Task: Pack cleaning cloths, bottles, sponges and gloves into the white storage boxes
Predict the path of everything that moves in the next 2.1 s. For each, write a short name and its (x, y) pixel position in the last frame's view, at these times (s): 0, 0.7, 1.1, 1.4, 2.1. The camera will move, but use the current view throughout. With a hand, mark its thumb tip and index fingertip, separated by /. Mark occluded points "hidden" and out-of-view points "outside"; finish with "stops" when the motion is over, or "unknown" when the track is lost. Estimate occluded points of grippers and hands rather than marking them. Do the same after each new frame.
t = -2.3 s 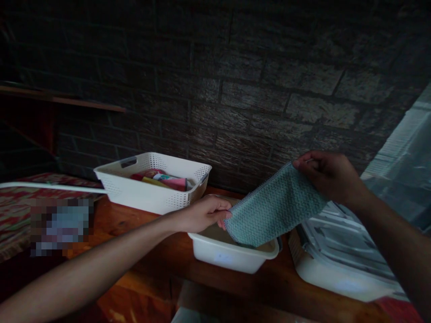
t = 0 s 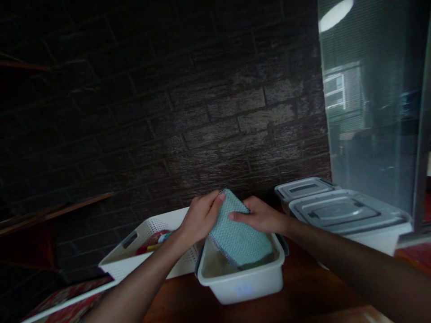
teal cleaning cloth: (237, 235) (223, 208) (229, 215) (230, 218) (231, 220)
right hand: (231, 219)/(242, 225) (257, 197)/(253, 203) (268, 190)/(267, 205) (268, 191)/(267, 202) (260, 189)/(263, 201)

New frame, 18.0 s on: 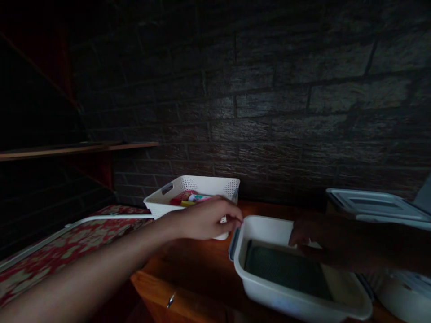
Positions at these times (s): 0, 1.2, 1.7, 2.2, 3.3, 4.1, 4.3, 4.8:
red roll of garbage bags: (183, 197) hidden hidden (278, 157) (265, 182) (272, 187) (270, 188) (271, 184)
right hand: (299, 245)/(292, 250) (214, 193)/(213, 196) (241, 168)/(243, 171) unknown

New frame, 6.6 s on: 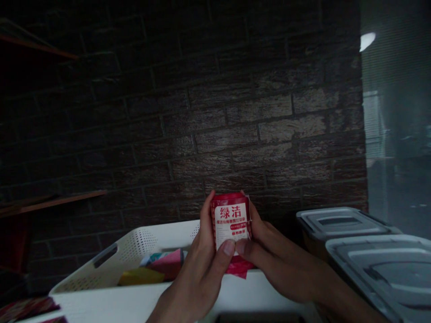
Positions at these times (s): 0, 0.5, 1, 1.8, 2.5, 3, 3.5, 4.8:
red roll of garbage bags: (232, 231) (234, 229) (233, 225) (231, 213) (226, 214) (226, 216) (220, 222) (222, 220)
left hand: (226, 237)/(210, 198) (225, 235)/(210, 199) (225, 227)/(214, 192) (221, 217)/(208, 189) (222, 217)/(219, 197) (212, 217)/(213, 196) (205, 210)/(213, 202) (205, 212)/(197, 186)
right hand: (235, 242)/(236, 193) (240, 238)/(242, 190) (239, 236)/(244, 186) (241, 230)/(236, 188) (231, 245)/(226, 193) (229, 241)/(228, 192) (228, 252)/(222, 201) (229, 240)/(226, 202)

